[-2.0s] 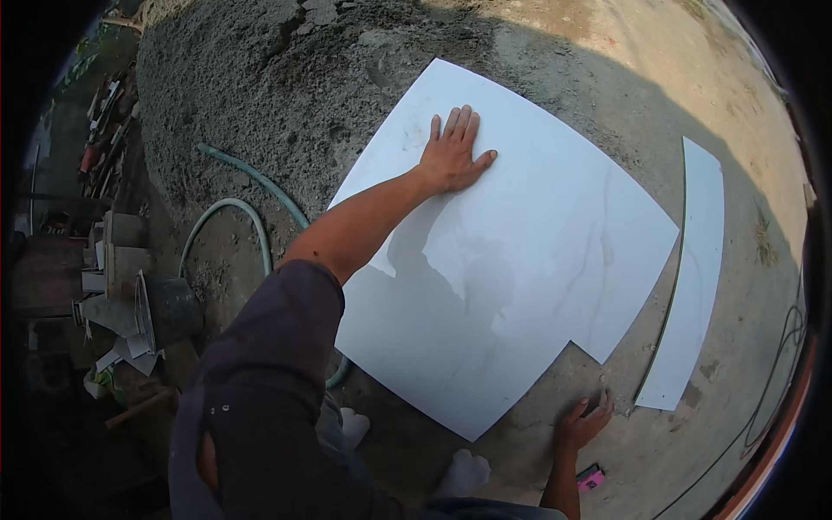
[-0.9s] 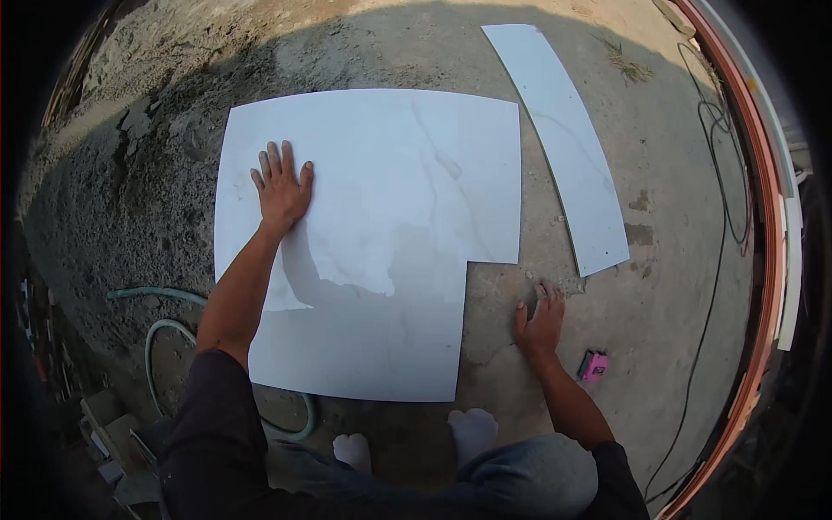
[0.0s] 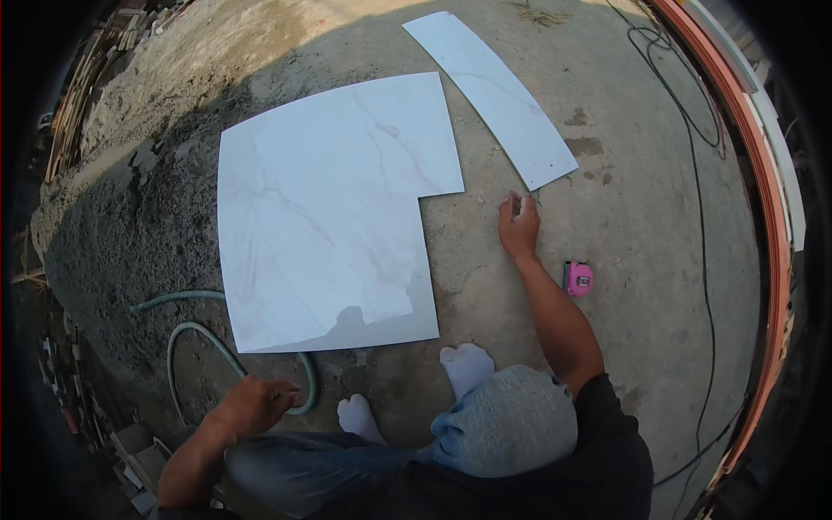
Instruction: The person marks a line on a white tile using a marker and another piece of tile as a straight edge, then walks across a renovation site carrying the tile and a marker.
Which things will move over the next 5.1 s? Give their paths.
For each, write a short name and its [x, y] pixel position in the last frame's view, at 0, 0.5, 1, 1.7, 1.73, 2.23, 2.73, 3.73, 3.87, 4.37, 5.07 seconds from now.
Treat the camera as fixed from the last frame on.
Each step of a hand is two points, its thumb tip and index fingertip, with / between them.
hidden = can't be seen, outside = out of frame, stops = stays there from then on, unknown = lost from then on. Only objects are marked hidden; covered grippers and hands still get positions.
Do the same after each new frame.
narrow white tile strip: [495, 94] [490, 90] [493, 85] [392, 82] [375, 85] [321, 58] [430, 91] [326, 158] [331, 158] [334, 151] [339, 148]
left hand: [297, 402]/[298, 389] [334, 425]/[324, 385] [339, 413]/[329, 377] [358, 160]/[392, 162] [345, 137]/[387, 139] [277, 132]/[290, 115] [237, 178]/[263, 157] [216, 170]/[212, 182] [214, 174]/[209, 185] [213, 163]/[209, 176] [215, 161]/[212, 171]
right hand: [507, 201]/[516, 191] [532, 148]/[566, 139] [545, 138]/[565, 146] [423, 92]/[415, 102] [409, 90]/[403, 100] [317, 104]/[350, 114] [703, 66]/[666, 60] [441, 98]/[451, 105] [437, 107]/[450, 108] [431, 100]/[448, 96] [443, 82]/[444, 78]

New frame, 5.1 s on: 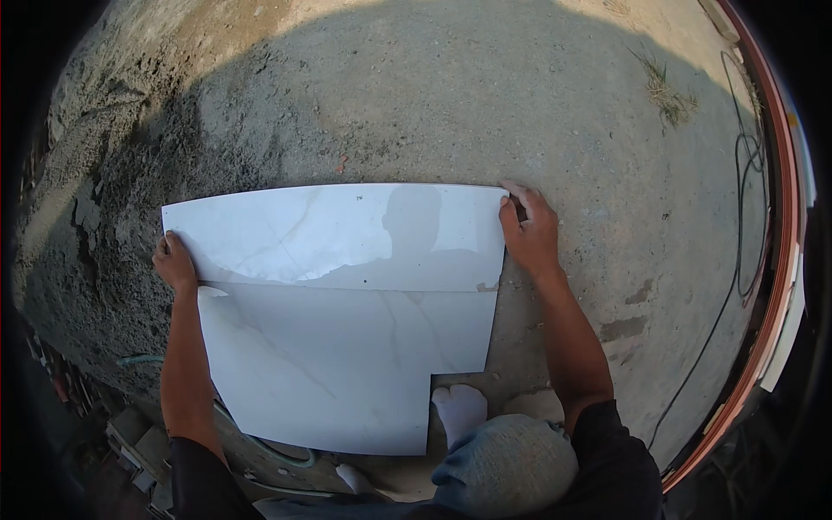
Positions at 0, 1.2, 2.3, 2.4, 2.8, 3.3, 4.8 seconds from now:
narrow white tile strip: [335, 237] [338, 246] [311, 248] [309, 250] [307, 250] [308, 250] [344, 248]
left hand: [170, 231]/[170, 234] [161, 255]/[162, 260] [168, 262]/[169, 257] [169, 263]/[171, 257] [172, 263]/[172, 257] [173, 265]/[174, 259] [162, 263]/[164, 267]
right hand: [511, 201]/[514, 185] [507, 209]/[512, 197] [522, 210]/[526, 203] [524, 209]/[528, 203] [525, 209]/[528, 202] [526, 208]/[530, 201] [511, 215]/[514, 206]

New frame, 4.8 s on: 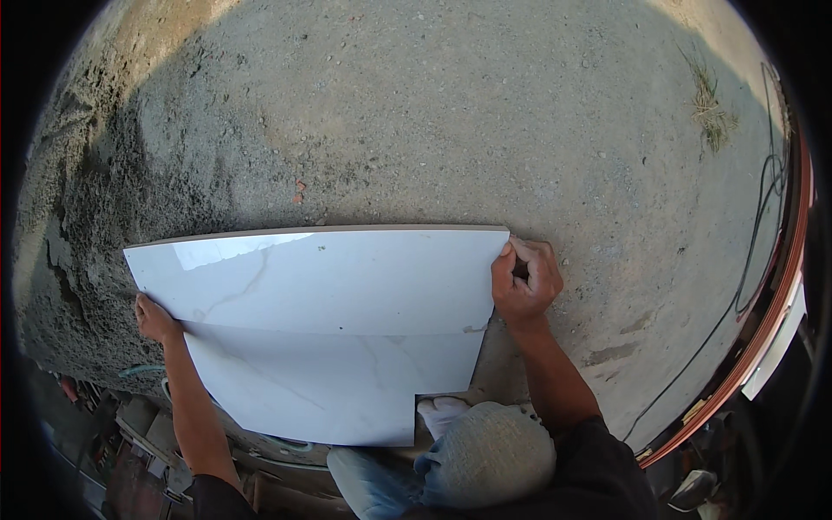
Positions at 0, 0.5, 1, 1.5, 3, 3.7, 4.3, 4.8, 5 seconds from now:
narrow white tile strip: [316, 282] [316, 284] [312, 277] [227, 443] stops
left hand: [138, 293]/[142, 291] [138, 294]/[142, 291] [137, 294]/[139, 287] [162, 320]/[163, 315] outside [405, 518]/[388, 514] outside outside outside
right hand: [509, 247]/[514, 239] [509, 249]/[514, 241] [521, 248]/[517, 236] [539, 221]/[534, 215] [438, 388]/[451, 384] [417, 375]/[430, 364] [258, 517]/[258, 507] outside/[282, 507] outside

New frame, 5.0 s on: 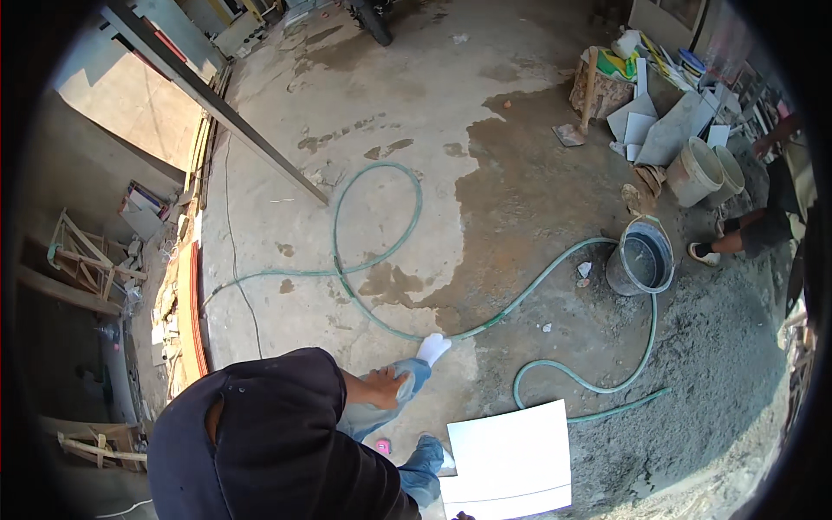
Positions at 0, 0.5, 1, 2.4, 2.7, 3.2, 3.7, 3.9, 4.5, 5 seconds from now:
left hand: [397, 404]/[407, 374] [356, 320]/[363, 313] [326, 275]/[335, 289] [211, 304]/[212, 307] [240, 253]/[245, 251] [276, 169]/[281, 170] [337, 97]/[341, 100] [348, 67]/[350, 69] [445, 12]/[445, 17] [463, 8]/[462, 11]
right hand: [480, 489]/[481, 492] [528, 411]/[521, 420] [509, 179]/[512, 189] [309, 162]/[320, 170] [367, 259]/[374, 271] [423, 98]/[424, 108] [451, 128]/[449, 135] [476, 98]/[473, 104] [515, 61]/[511, 64] [547, 29]/[548, 31]

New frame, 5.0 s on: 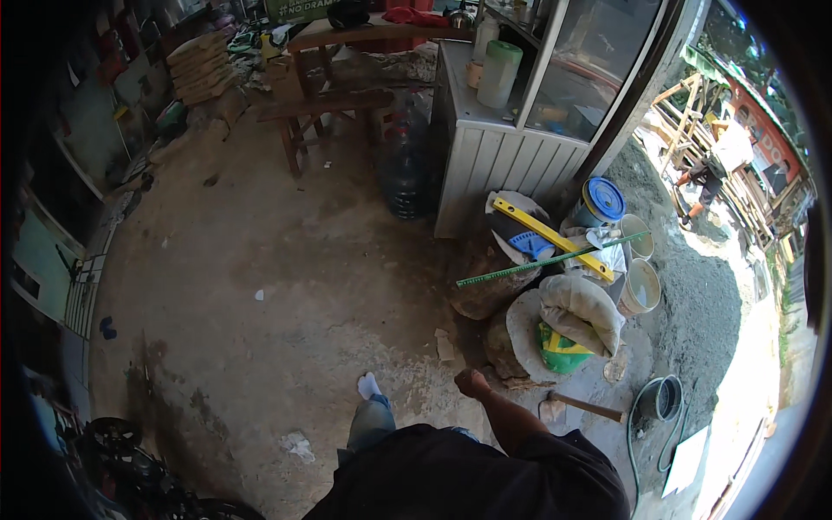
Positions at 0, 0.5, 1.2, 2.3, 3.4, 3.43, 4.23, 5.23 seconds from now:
black marker with white end: hidden hidden [518, 117] [391, 156] outside outside outside outside
left hand: [351, 490]/[352, 489] [241, 279]/[243, 280] [303, 217]/[303, 222] [385, 147]/[383, 157] [472, 454]/[464, 457] [481, 465]/[474, 468] [572, 504]/[567, 499] outside
right hand: [460, 383]/[464, 382] [497, 210]/[500, 216] [498, 121]/[505, 126] [400, 155]/[392, 161] outside outside outside outside

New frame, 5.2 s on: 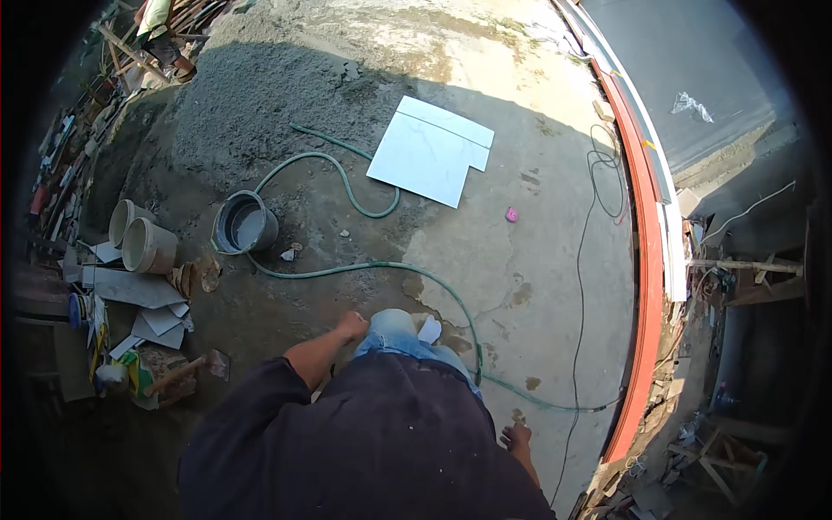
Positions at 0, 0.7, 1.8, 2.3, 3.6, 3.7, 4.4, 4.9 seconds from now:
narrow white tile strip: [447, 121] [447, 121] [448, 124] [445, 137] [439, 142] stops
black marker with white end: [517, 424] [557, 194] [488, 127] [497, 132] [498, 144] stops
left hand: [367, 321]/[364, 323] [427, 162]/[426, 168] [444, 129]/[430, 127] [443, 128]/[431, 127] [390, 108]/[383, 111] [389, 109]/[383, 112] [383, 110]/[382, 113] [380, 112]/[378, 115]
right hand: [518, 420]/[515, 421] [552, 190]/[554, 190] [486, 131]/[486, 127] [494, 135]/[494, 133] [496, 150]/[494, 144] stops

